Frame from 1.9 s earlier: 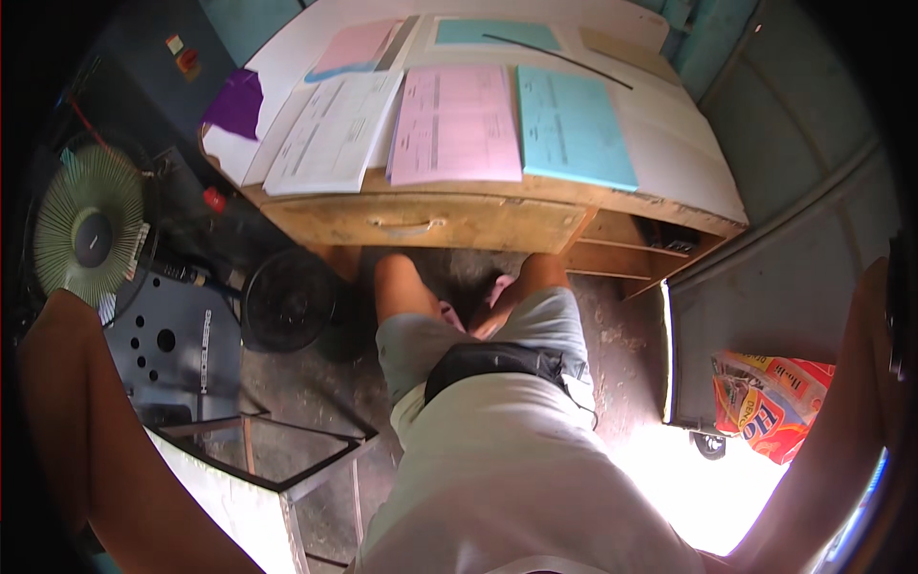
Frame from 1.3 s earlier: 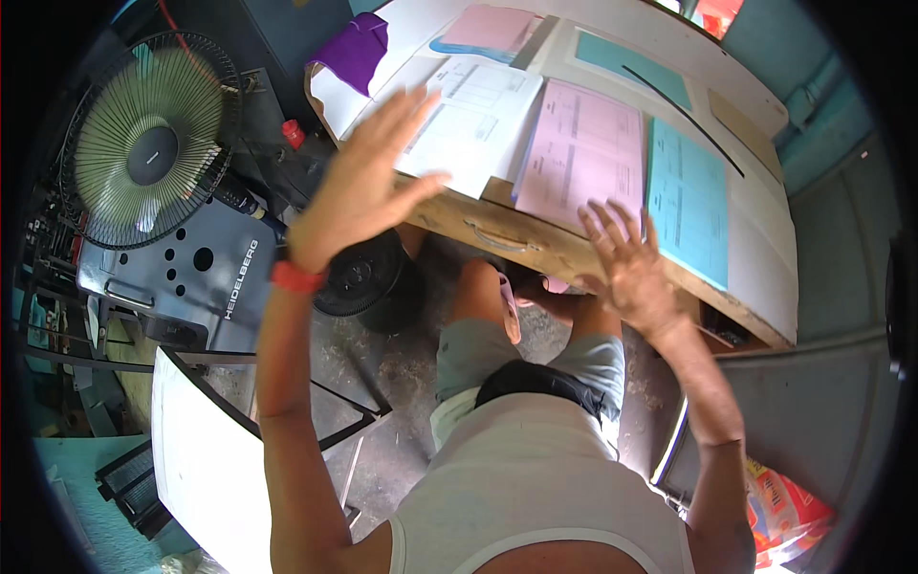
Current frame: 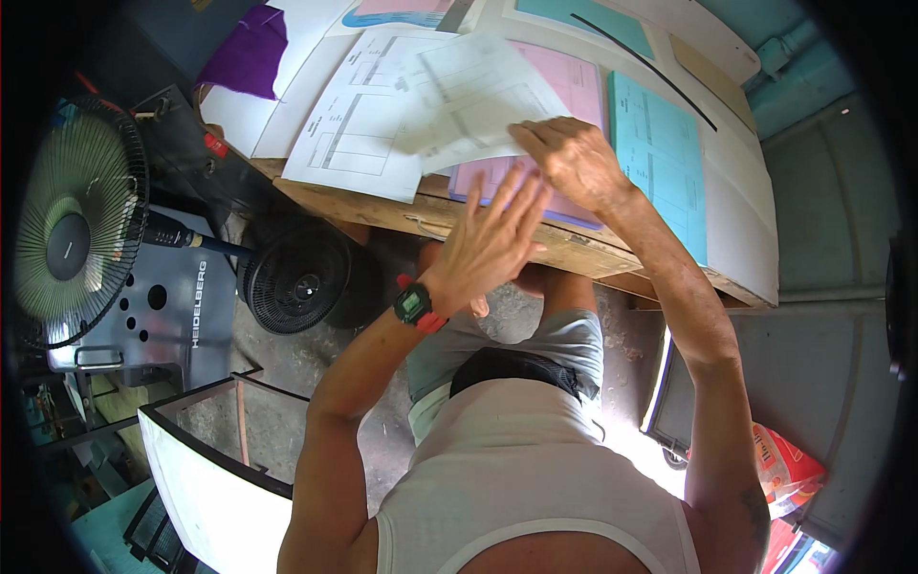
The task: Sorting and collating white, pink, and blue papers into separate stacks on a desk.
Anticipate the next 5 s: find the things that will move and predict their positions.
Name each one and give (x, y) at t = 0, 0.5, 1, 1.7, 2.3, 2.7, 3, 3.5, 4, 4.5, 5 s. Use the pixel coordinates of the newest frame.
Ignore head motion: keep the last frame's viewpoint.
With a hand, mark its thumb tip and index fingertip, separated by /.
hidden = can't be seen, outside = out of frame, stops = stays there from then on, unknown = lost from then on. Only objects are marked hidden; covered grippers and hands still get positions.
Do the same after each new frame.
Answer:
collated bundle of paper forms: (473, 98) (533, 135) (601, 112) (663, 177) (674, 161) (647, 97) (527, 117) (534, 84) (642, 168) (647, 184) (670, 156)
white printed sheet: (351, 126) (351, 126) (351, 126) (351, 126) (450, 88) (544, 122) hidden hidden hidden hidden hidden
white printed sheet: hidden hidden hidden hidden hidden (391, 107) (391, 107) (391, 107) (391, 107) (391, 107) (434, 86)
left hand: (541, 241)/(539, 202) (511, 240)/(518, 220) (629, 257)/(642, 223) (415, 192)/(396, 141) (455, 155)/(510, 127) (503, 205)/(516, 182) (500, 214)/(507, 207) (630, 279)/(645, 246) (627, 256)/(634, 244) (347, 201)/(331, 159) (441, 154)/(495, 120)
right hand: (539, 148)/(524, 131) (545, 234)/(551, 205) (674, 174)/(660, 154) (681, 269)/(679, 248) (704, 202)/(705, 187) (672, 146)/(671, 131) (574, 178)/(560, 159) (625, 143)/(604, 123) (674, 266)/(671, 242) (683, 268)/(671, 245) (706, 203)/(710, 185)

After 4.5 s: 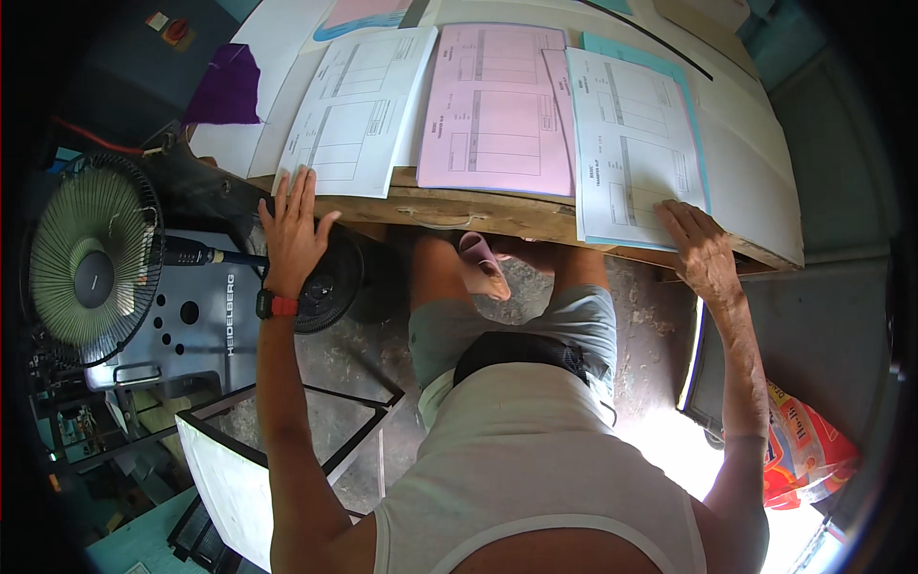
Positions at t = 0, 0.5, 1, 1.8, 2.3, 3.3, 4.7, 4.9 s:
collated bundle of paper forms: (635, 143) (658, 111) (588, 44) (512, 68) (636, 134) (651, 103) (559, 93) (642, 119)
white printed sheet: (354, 112) (391, 83) (507, 106) hidden hidden hidden hidden hidden
white printed sheet: hidden hidden (355, 112) (355, 112) (355, 112) (409, 91) hidden hidden
left hand: (334, 203)/(311, 167) (407, 145)/(445, 103) (477, 192)/(482, 178) (628, 236)/(639, 199) (623, 214)/(630, 200) (443, 150)/(473, 126) (611, 216)/(617, 177) (620, 219)/(627, 201)
right hand: (685, 230)/(667, 205) (701, 154)/(704, 135) (611, 82)/(610, 68) (593, 98)/(573, 84) (673, 233)/(667, 204) (691, 134)/(695, 115) (642, 136)/(624, 119) (696, 190)/(681, 173)

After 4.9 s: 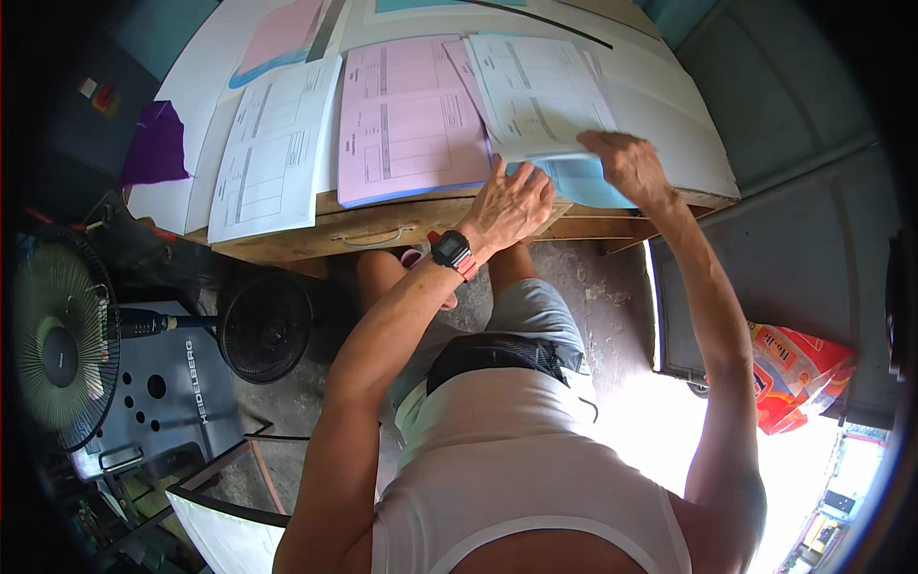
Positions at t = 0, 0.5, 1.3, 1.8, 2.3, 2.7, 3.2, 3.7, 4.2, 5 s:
collated bundle of paper forms: (538, 98) (551, 111) (547, 106) (559, 117) (549, 102) (544, 93) (551, 84) (440, 28) (407, 106) (548, 99)
white printed sheet: (275, 149) (275, 149) (275, 149) (275, 149) (275, 149) (268, 161) (337, 120) (404, 108) hidden hidden
left hand: (537, 197)/(541, 178) (468, 250)/(471, 229) (364, 315)/(361, 314) (371, 307)/(368, 302) (283, 267)/(237, 239) (251, 240)/(250, 229) (359, 167)/(388, 133) (408, 200)/(406, 175) (400, 194)/(396, 185) (534, 205)/(535, 188)
right hand: (606, 150)/(586, 138) (604, 185)/(587, 165) (615, 168)/(604, 160) (622, 190)/(605, 180) (612, 168)/(608, 157) (617, 152)/(614, 137) (592, 108)/(590, 89) (496, 67)/(478, 51) (433, 181)/(428, 159) (594, 160)/(575, 146)

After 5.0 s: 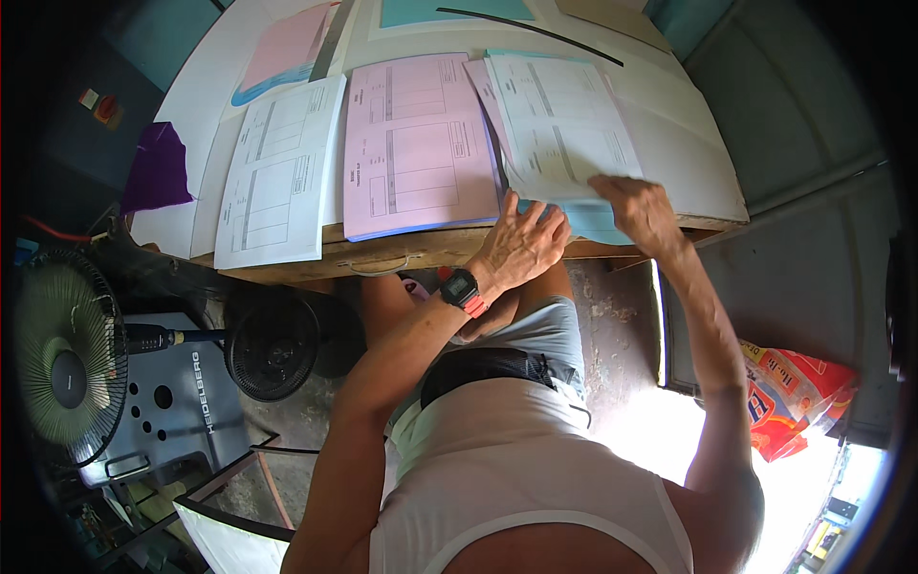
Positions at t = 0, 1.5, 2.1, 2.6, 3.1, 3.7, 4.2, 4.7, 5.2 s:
collated bundle of paper forms: (562, 126) (563, 107) (410, 140) (401, 112) (556, 125) (559, 139) (562, 120) (527, 71) (420, 135)
white printed sheet: (280, 169) (423, 132) hidden hidden hidden hidden hidden hidden hidden
white printed sheet: hidden (273, 176) (273, 176) (273, 176) (273, 176) (273, 176) (313, 145) (409, 142) hidden
left hand: (545, 236)/(547, 219) (407, 230)/(413, 208) (411, 236)/(410, 232) (513, 252)/(514, 224) (550, 230)/(555, 218) (284, 270)/(265, 241) (337, 202)/(354, 162) (421, 230)/(426, 211) (415, 235)/(416, 227)
right hand: (607, 191)/(588, 177) (602, 127)/(600, 115) (454, 198)/(444, 192) (467, 148)/(453, 133) (623, 186)/(606, 172) (620, 215)/(602, 195) (624, 173)/(624, 159) (563, 110)/(554, 93) (460, 205)/(451, 193)

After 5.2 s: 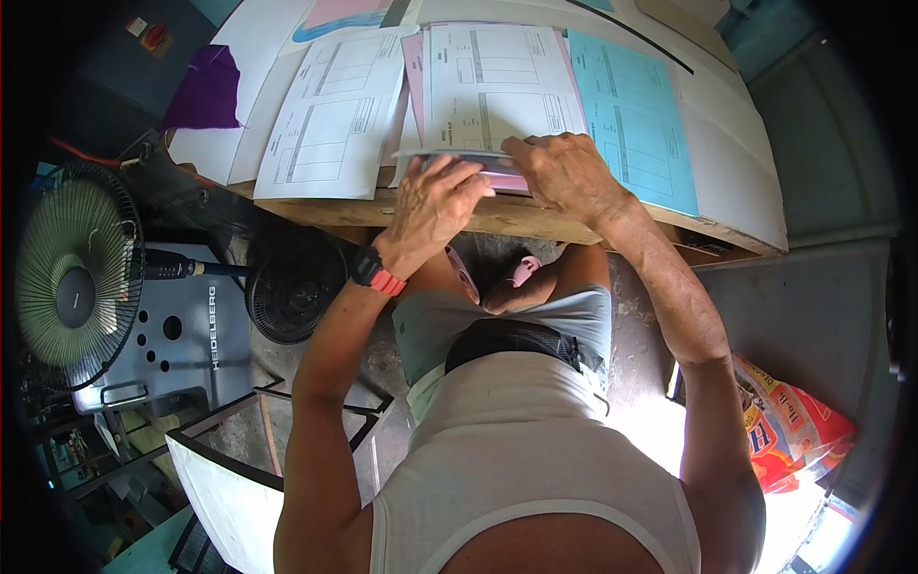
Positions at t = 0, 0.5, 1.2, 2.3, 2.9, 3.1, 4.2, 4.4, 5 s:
collated bundle of paper forms: (499, 95) (487, 73) (642, 133) (651, 113) (508, 93) (508, 100) (639, 133) (641, 136) (639, 116)
white printed sheet: (330, 115) (330, 115) (330, 115) (449, 88) hidden hidden hidden hidden hidden
white printed sheet: hidden hidden hidden (339, 110) (339, 110) (339, 110) (339, 110) (339, 110) (358, 88)
left hand: (478, 192)/(480, 185) (577, 234)/(586, 208) (606, 204)/(612, 186) (461, 171)/(490, 149) (484, 190)/(483, 183) (476, 186)/(477, 180) (615, 212)/(624, 196) (515, 216)/(514, 175) (345, 153)/(351, 128)
right hand: (528, 171)/(521, 157) (551, 112)/(538, 99) (666, 225)/(659, 201) (691, 147)/(695, 139) (529, 145)/(523, 136) (511, 178)/(523, 161) (671, 229)/(662, 200) (681, 225)/(666, 198) (699, 185)/(700, 169)

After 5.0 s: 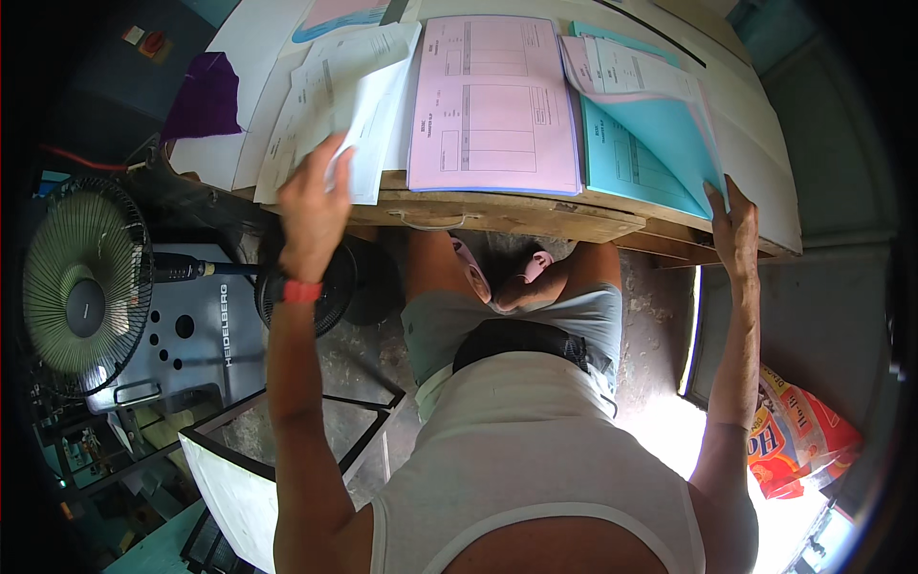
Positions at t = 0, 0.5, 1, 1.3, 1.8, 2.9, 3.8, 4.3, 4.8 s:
collated bundle of paper forms: (648, 112) (670, 97) (499, 94) (494, 94) (543, 74) (646, 132) (635, 60) (508, 92) (499, 56)
white printed sheet: (351, 93) (483, 94) hidden hidden hidden hidden hidden hidden hidden
white printed sheet: hidden (324, 125) (324, 125) (324, 125) (324, 125) (337, 113) (493, 106) hidden hidden
left hand: (344, 158)/(348, 132) (484, 191)/(492, 163) (484, 197)/(483, 191) (480, 177)/(488, 166) (618, 216)/(626, 181) (303, 201)/(301, 185) (483, 193)/(491, 178) (477, 186)/(480, 177) (594, 246)/(616, 216)
right hand: (711, 185)/(712, 168) (704, 131)/(711, 109) (530, 154)/(516, 140) (513, 168)/(517, 153) (646, 120)/(627, 102) (684, 223)/(670, 193) (648, 71)/(649, 60) (529, 162)/(531, 151) (553, 90)/(535, 77)

